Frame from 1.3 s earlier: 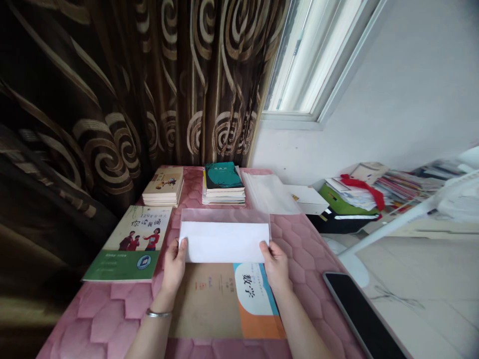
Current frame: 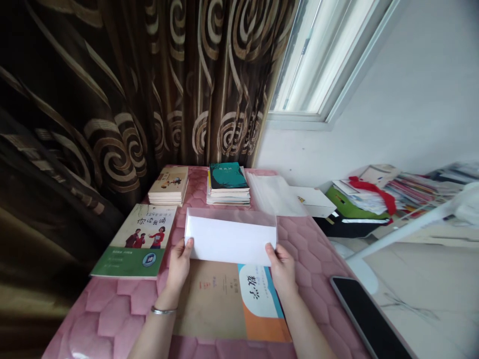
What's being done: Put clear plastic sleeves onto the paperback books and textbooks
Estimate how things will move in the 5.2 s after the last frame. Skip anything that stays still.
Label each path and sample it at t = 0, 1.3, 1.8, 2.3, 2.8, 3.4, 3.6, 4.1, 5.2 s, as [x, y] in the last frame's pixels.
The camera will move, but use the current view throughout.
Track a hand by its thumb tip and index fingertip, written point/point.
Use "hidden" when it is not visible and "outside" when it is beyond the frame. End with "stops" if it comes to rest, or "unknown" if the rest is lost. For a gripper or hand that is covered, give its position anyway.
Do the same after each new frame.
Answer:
left hand: [192, 240]/[196, 242] [192, 240]/[192, 247] [192, 241]/[193, 244] [191, 239]/[193, 242] [189, 239]/[188, 247] [189, 238]/[189, 248] [192, 240]/[192, 240] [190, 240]/[190, 245] [189, 240]/[188, 247]

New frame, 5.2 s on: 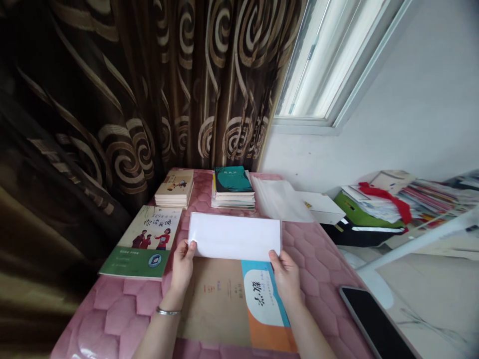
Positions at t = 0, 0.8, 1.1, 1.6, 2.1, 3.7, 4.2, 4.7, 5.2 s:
math textbook with blue and orange cover: [236, 279] [235, 281] [235, 280] [233, 280] [233, 278] [231, 260] stops
clear plastic book sleeve: [235, 236] [235, 237] [235, 237] [233, 238] [231, 237] [203, 256] [200, 258] stops
left hand: [194, 242]/[192, 249] [193, 242]/[191, 248] [194, 242]/[192, 245] [195, 241]/[195, 247] [198, 236]/[196, 239] [195, 290]/[194, 290] [206, 286]/[211, 284] [204, 276]/[193, 256] [204, 284]/[190, 265]
right hand: [270, 252]/[267, 257] [269, 251]/[270, 261] [270, 252]/[270, 261] [268, 251]/[275, 265] [270, 248]/[267, 253] unknown

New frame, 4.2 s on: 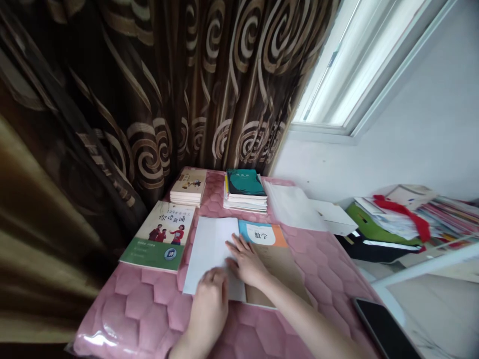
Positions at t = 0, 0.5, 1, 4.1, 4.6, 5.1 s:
clear plastic book sleeve: [214, 255] [216, 255] [216, 258] [242, 255] stops
left hand: [222, 282]/[226, 282] [216, 273]/[206, 253] [216, 281]/[204, 261] [223, 237]/[215, 231] [228, 244]/[218, 230] [266, 272]/[260, 250]
right hand: [228, 260]/[226, 244] [214, 256]/[209, 243] [194, 236]/[193, 226] [262, 259]/[258, 246] [267, 261]/[263, 248] [269, 264]/[265, 251]

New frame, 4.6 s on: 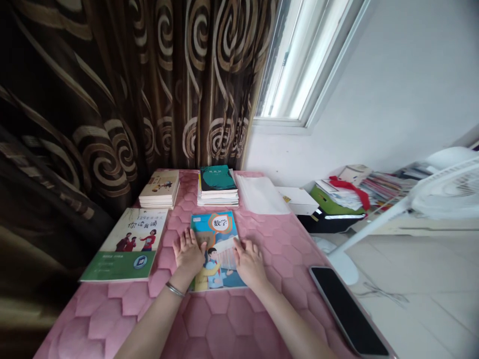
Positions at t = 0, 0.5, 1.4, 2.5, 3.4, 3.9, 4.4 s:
left hand: [201, 242]/[191, 231] [236, 262]/[231, 243] [228, 282]/[224, 256] [228, 280]/[222, 257] [202, 271]/[204, 252] [215, 267]/[209, 248] [223, 271]/[218, 251]
right hand: [237, 251]/[234, 240] [239, 254]/[236, 243] [215, 227]/[218, 217] [190, 231]/[192, 218] [239, 270]/[239, 253] [234, 247]/[236, 251] [232, 247]/[233, 248]

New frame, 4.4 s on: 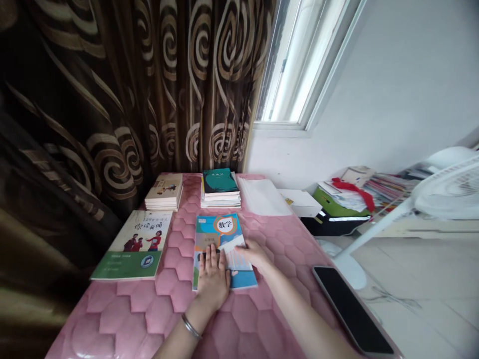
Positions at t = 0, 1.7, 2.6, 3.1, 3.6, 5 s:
math textbook with blue and orange cover: [222, 251] [226, 260] stops
clear plastic book sleeve: [222, 250] [226, 260] stops
left hand: [228, 270]/[222, 251] [192, 260]/[191, 239] [224, 256]/[222, 238] [224, 256]/[222, 240] [207, 297]/[214, 264] [196, 257]/[191, 243]
right hand: [236, 247]/[236, 248] [242, 289]/[232, 279] unknown

